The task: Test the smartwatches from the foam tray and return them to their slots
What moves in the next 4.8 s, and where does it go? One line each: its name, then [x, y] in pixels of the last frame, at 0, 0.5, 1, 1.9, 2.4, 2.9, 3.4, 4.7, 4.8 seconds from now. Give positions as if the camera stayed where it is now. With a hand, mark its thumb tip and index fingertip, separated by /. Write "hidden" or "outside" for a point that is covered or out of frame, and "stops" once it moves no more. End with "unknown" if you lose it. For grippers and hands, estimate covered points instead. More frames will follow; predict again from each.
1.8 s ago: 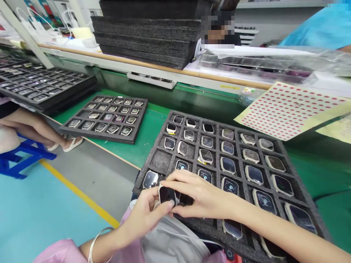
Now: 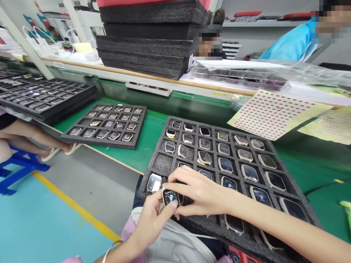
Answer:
silver smartwatch: [171, 198] [170, 199] [170, 201] [180, 190] [190, 175] [192, 161] [192, 164] [191, 167] [191, 167]
left hand: [177, 198]/[178, 200] [177, 199]/[175, 204] [177, 204]/[177, 205] [186, 192]/[183, 196] [195, 178]/[193, 177] [195, 161]/[195, 159] [194, 164]/[195, 163] [193, 166]/[196, 159] [193, 166]/[196, 159]
right hand: [174, 208]/[167, 191] [172, 211]/[165, 191] [172, 217]/[164, 190] [199, 225]/[195, 226] [200, 196]/[192, 164] [194, 171]/[188, 155] [195, 171]/[189, 157] [193, 178]/[188, 156] [191, 177]/[188, 157]

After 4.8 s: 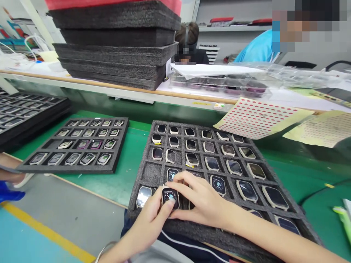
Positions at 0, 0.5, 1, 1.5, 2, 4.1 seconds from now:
silver smartwatch: [171, 199] [179, 196] [173, 194] [169, 200] [170, 201] [152, 171]
silver smartwatch: [144, 197] [144, 197] [144, 197] [144, 197] [144, 197] [156, 197]
left hand: [172, 197]/[177, 184] [176, 207]/[180, 201] [179, 210]/[180, 195] [175, 203]/[178, 193] [176, 203]/[180, 195] [155, 215]/[162, 201]
right hand: [170, 214]/[166, 186] [181, 202]/[177, 183] [176, 200]/[169, 185] [171, 210]/[166, 189] [171, 212]/[166, 190] unknown

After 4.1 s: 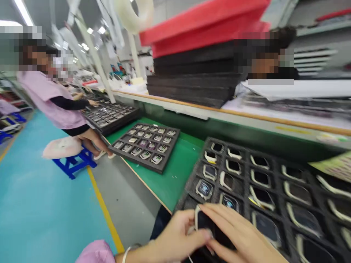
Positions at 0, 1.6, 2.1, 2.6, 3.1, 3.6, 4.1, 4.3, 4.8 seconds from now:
silver smartwatch: [205, 223] [200, 236] [196, 234] [191, 217] stops
silver smartwatch: hidden hidden [223, 239] [222, 238] [237, 236] [225, 243] [222, 251] [222, 251] [221, 255]
black charging dock with white cable: hidden hidden hidden [189, 243] [213, 225] hidden hidden hidden hidden
left hand: [215, 237]/[217, 230] [208, 239]/[213, 234] [191, 248]/[197, 238] [192, 250]/outside [228, 257]/[227, 237] [237, 252]/[237, 239] [232, 255]/[231, 248] [231, 256]/[233, 249] [230, 260]/[233, 251]

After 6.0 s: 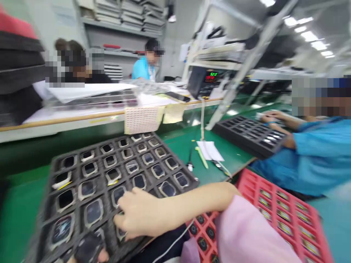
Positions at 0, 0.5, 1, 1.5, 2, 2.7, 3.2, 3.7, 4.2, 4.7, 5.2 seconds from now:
silver smartwatch: [122, 225] [127, 213] [123, 217] [121, 231] [122, 233] [125, 234] [125, 233] [125, 233] [129, 213] stops
silver smartwatch: hidden hidden hidden hidden hidden hidden hidden hidden hidden [146, 191] [136, 211]
black charging dock with white cable: hidden hidden hidden hidden hidden hidden hidden hidden [101, 239] [135, 209] hidden
right hand: [125, 234]/[126, 220] [129, 224]/[119, 202] [128, 226]/[111, 216] [121, 246]/[108, 225] [123, 252]/[109, 229] [126, 247]/[115, 230] [125, 248]/[110, 228] [124, 244]/[114, 229] [137, 217]/[126, 201] [150, 200]/[140, 190] [141, 217]/[130, 206]

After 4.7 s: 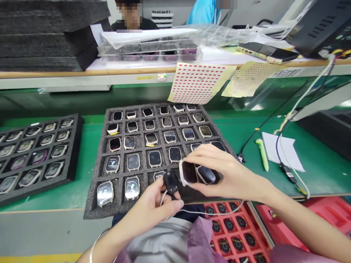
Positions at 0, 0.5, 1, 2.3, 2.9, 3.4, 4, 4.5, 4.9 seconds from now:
silver smartwatch: [188, 172] [172, 186] [171, 194] hidden hidden hidden [189, 179] stops
silver smartwatch: [206, 175] [206, 175] [206, 175] [213, 176] [204, 182] [214, 171] [213, 185] [224, 181] [214, 193]
black charging dock with white cable: [171, 183] hidden hidden [192, 183] hidden hidden hidden [194, 179] [179, 180]
left hand: [185, 201]/[182, 189] [179, 189]/[178, 188] [179, 193]/[175, 197] [208, 194]/[202, 187] [213, 198]/[204, 179] unknown
right hand: [189, 183]/[181, 168] [177, 193]/[166, 178] [175, 203]/[165, 184] [218, 184]/[208, 175] [206, 192]/[196, 174] [207, 184]/[201, 165] [212, 197]/[198, 175] [225, 194]/[205, 161] [215, 208]/[204, 172]

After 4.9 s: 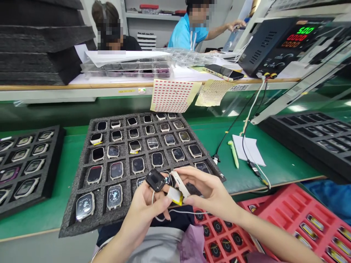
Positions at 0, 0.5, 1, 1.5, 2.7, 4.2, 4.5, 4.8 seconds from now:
silver smartwatch: [180, 185] [176, 198] [174, 210] [172, 216] [165, 190] [159, 184] [158, 186] [159, 188]
black charging dock with white cable: [155, 180] [152, 195] [149, 206] [152, 206] hidden hidden hidden hidden
left hand: [172, 194]/[168, 174] [177, 197]/[167, 192] [174, 204]/[161, 196] [174, 206]/[161, 193] [173, 200]/[177, 188] [169, 190]/[169, 188] [168, 190]/[168, 193] [168, 193]/[163, 199]
right hand: [184, 199]/[176, 169] [184, 220]/[168, 186] [187, 245]/[168, 193] [180, 252]/[162, 195] [168, 196]/[158, 184] [160, 194]/[153, 176] [160, 200]/[152, 179] [160, 205]/[152, 180]

